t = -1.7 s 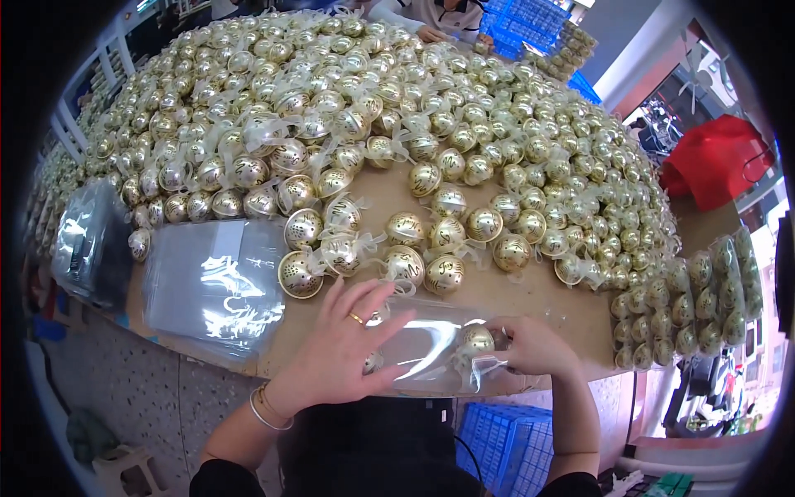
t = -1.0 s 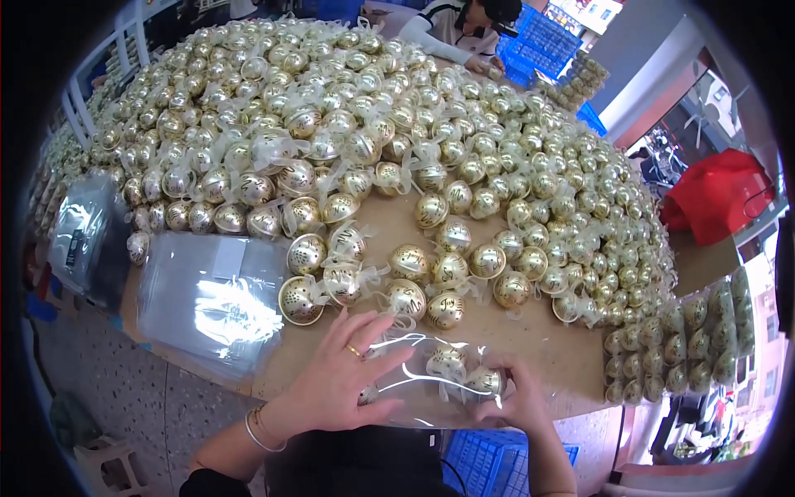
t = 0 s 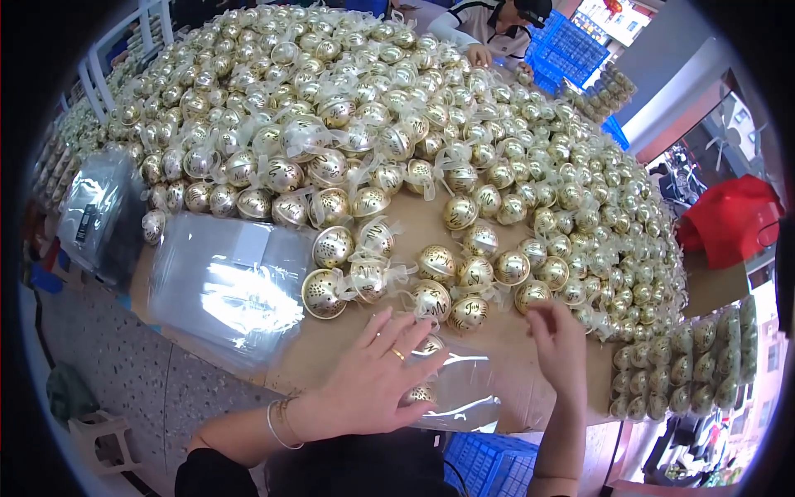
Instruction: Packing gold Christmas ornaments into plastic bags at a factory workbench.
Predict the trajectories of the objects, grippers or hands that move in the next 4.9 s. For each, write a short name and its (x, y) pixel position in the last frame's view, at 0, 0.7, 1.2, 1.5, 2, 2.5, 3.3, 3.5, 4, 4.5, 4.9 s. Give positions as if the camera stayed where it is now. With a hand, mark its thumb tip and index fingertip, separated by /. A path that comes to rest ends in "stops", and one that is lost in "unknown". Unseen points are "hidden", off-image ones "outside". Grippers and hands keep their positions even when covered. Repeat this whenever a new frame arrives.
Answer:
clear plastic package: (435, 385) (433, 390) (426, 378) (414, 378) (416, 376) (422, 377) (425, 370) (448, 383) (432, 372) (416, 379) (427, 382)
gold ball ornament: hidden (543, 346) (464, 365) (457, 367) (455, 366) (454, 363) (456, 355) (421, 387) (398, 359) (389, 366) (398, 368)
gold ball ornament: hidden hidden hidden hidden hidden (542, 395) (496, 378) (476, 370) (462, 373) (445, 383) (459, 382)
gold ball ornament: (325, 293) (325, 293) (325, 293) (325, 293) (417, 288) (461, 285) stops
gold ball ornament: (368, 278) (368, 278) (368, 278) (368, 278) (458, 258) (498, 294) stops
gold ball ornament: hidden hidden hidden hidden hidden (553, 350) (594, 400) (594, 400) hidden hidden hidden
left hand: (427, 404)/(442, 357) (422, 413)/(440, 362) (422, 414)/(455, 366) (446, 416)/(475, 370) (446, 417)/(473, 371) (442, 417)/(476, 372) (435, 413)/(469, 385) (430, 438)/(417, 331) (392, 397)/(350, 300) (388, 388)/(382, 327) (385, 395)/(384, 343)
right hand: (522, 326)/(522, 319) (518, 362)/(544, 329) (447, 386)/(494, 353) (493, 353)/(495, 311) (444, 294)/(447, 229) (527, 404)/(558, 381) (467, 424)/(476, 404) (597, 418)/(622, 416) (486, 425)/(524, 365) (429, 411)/(449, 409) (528, 425)/(528, 356)

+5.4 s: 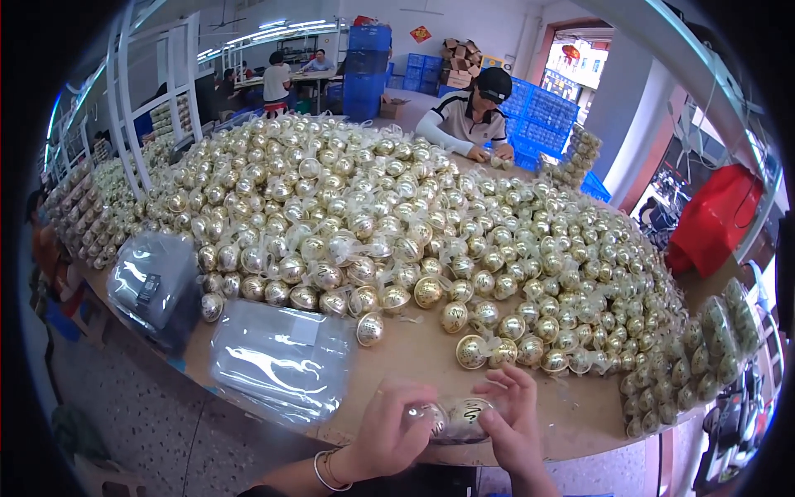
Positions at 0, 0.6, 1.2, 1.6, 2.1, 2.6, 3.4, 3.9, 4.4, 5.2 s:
clear plastic package: (450, 420) (438, 420) (443, 414) (449, 411) (453, 427) (449, 412) (707, 314) hidden hidden (729, 303)
clear plastic package: hidden hidden hidden hidden hidden hidden hidden hidden (288, 354) (294, 308)
left hand: (423, 417)/(432, 395) (424, 415)/(423, 399) (429, 414)/(435, 395) (435, 410)/(441, 388) (435, 430)/(437, 413) (390, 376)/(394, 347) (349, 377)/(354, 363) (243, 348)/(220, 324) (239, 326)/(224, 317) (226, 307)/(210, 295)
right hand: (488, 410)/(497, 373) (452, 403)/(464, 397) (460, 422)/(463, 405) (462, 419)/(465, 400) (469, 426)/(472, 413) (454, 450)/(482, 394) (705, 329)/(733, 303) (428, 363)/(423, 332) (303, 342)/(301, 342) (264, 323)/(266, 319)

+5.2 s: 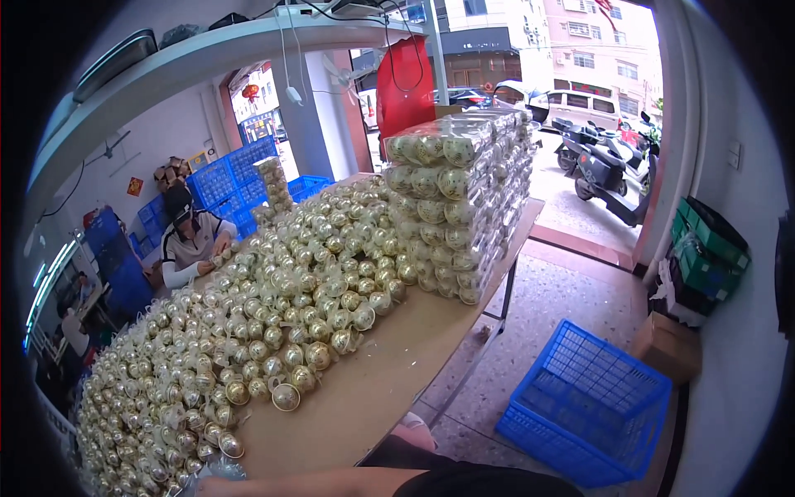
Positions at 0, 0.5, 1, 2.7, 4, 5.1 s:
clear plastic package: (217, 475) (218, 468) (315, 435) (290, 429) (289, 437) (305, 436)
left hand: outside (246, 454)/(246, 453) (336, 452)/(306, 435) (261, 438)/(277, 419) (277, 440)/(269, 424) (292, 440)/(283, 424)
right hand: outside (291, 403)/(292, 394) (328, 416)/(341, 371) (310, 421)/(300, 393) (280, 410)/(283, 406) (318, 429)/(302, 416)

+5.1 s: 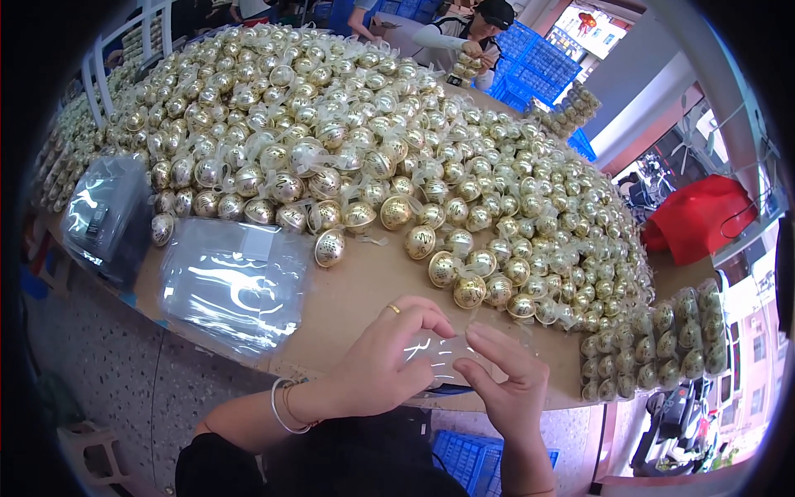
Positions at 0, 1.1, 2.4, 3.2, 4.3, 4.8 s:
clear plastic package: (445, 363) (452, 375) (409, 358) (413, 362) (430, 367) (421, 371)
gold ball ornament: hidden hidden (484, 345) (456, 373) (385, 340) (386, 345)
gold ball ornament: hidden hidden hidden hidden (493, 357) (399, 379)
left hand: (429, 353)/(442, 330) (433, 377)/(440, 349) (359, 393)/(381, 334) (360, 396)/(384, 331) (386, 354)/(390, 314) (389, 356)/(396, 317)
right hand: (457, 366)/(465, 343) (468, 371)/(466, 355) (473, 364)/(493, 331) (461, 384)/(461, 343) (474, 377)/(502, 345) (405, 402)/(400, 354)

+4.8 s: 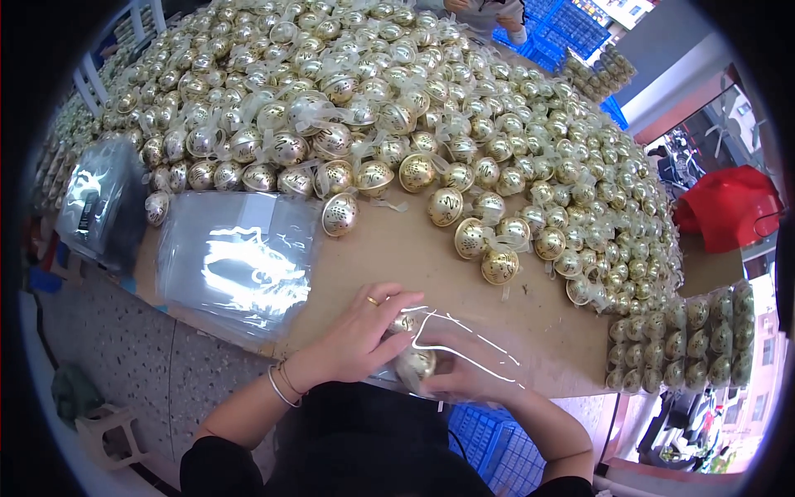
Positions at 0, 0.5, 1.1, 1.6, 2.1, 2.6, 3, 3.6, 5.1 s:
clear plastic package: (441, 355) (437, 354) (436, 354) (430, 352) (432, 351) (432, 350) (428, 352) (423, 353) (417, 364)
gold ball ornament: (472, 239) (472, 239) (524, 314) (485, 360) (413, 321) (411, 320) (411, 320) hidden hidden
gold ball ornament: (402, 327) (389, 325) (385, 324) (382, 319) hidden hidden hidden hidden hidden
gold ball ornament: (416, 363) (380, 351) (377, 354) (375, 355) hidden hidden hidden hidden hidden
gold ball ornament: hidden hidden (492, 210) (492, 210) (492, 210) (493, 212) (513, 331) (401, 353) hidden
left hand: (406, 339)/(414, 295) (402, 369)/(402, 300) (397, 369)/(399, 297) (392, 364)/(393, 293) (397, 360)/(428, 335) (397, 359)/(425, 335) (398, 360)/(424, 333) (410, 373)/(420, 328) (419, 375)/(421, 320)
right hand: (422, 388)/(418, 334) (494, 243)/(516, 246) (499, 326)/(532, 300) (488, 374)/(502, 339) (424, 347)/(428, 323) (478, 202)/(501, 200) (506, 340)/(533, 314) (418, 383)/(420, 341) (513, 325)/(543, 280)

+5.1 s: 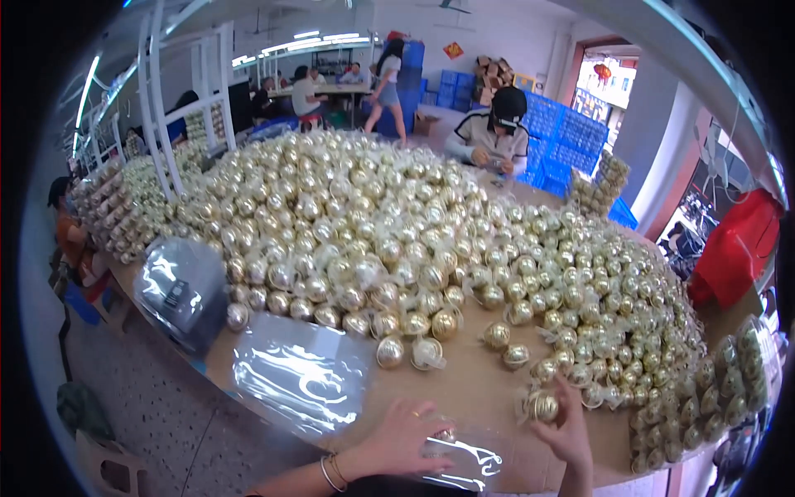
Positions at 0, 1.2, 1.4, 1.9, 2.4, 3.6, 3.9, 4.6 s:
clear plastic package: (447, 457) (449, 442) (442, 439) (443, 440) (434, 438) (456, 420) (457, 425) (456, 439)
gold ball ornament: (542, 406) hidden hidden hidden (463, 425) (436, 407) (435, 418) hidden
gold ball ornament: hidden (496, 334) (545, 389) (513, 447) (454, 461) (479, 422) (476, 428) (469, 441)
left hand: (448, 465)/(451, 424) (457, 462)/(484, 431) (457, 459)/(483, 428) (459, 453)/(482, 428) (454, 448)/(476, 421) (433, 428)/(427, 372) (427, 438)/(443, 407) (437, 433)/(443, 411)
right hand: (530, 425)/(553, 385) (496, 347)/(496, 316) (524, 406)/(550, 372) (499, 463)/(520, 440) (466, 483)/(472, 467) (561, 442)/(570, 415) (477, 453)/(495, 422) (473, 458)/(477, 434)

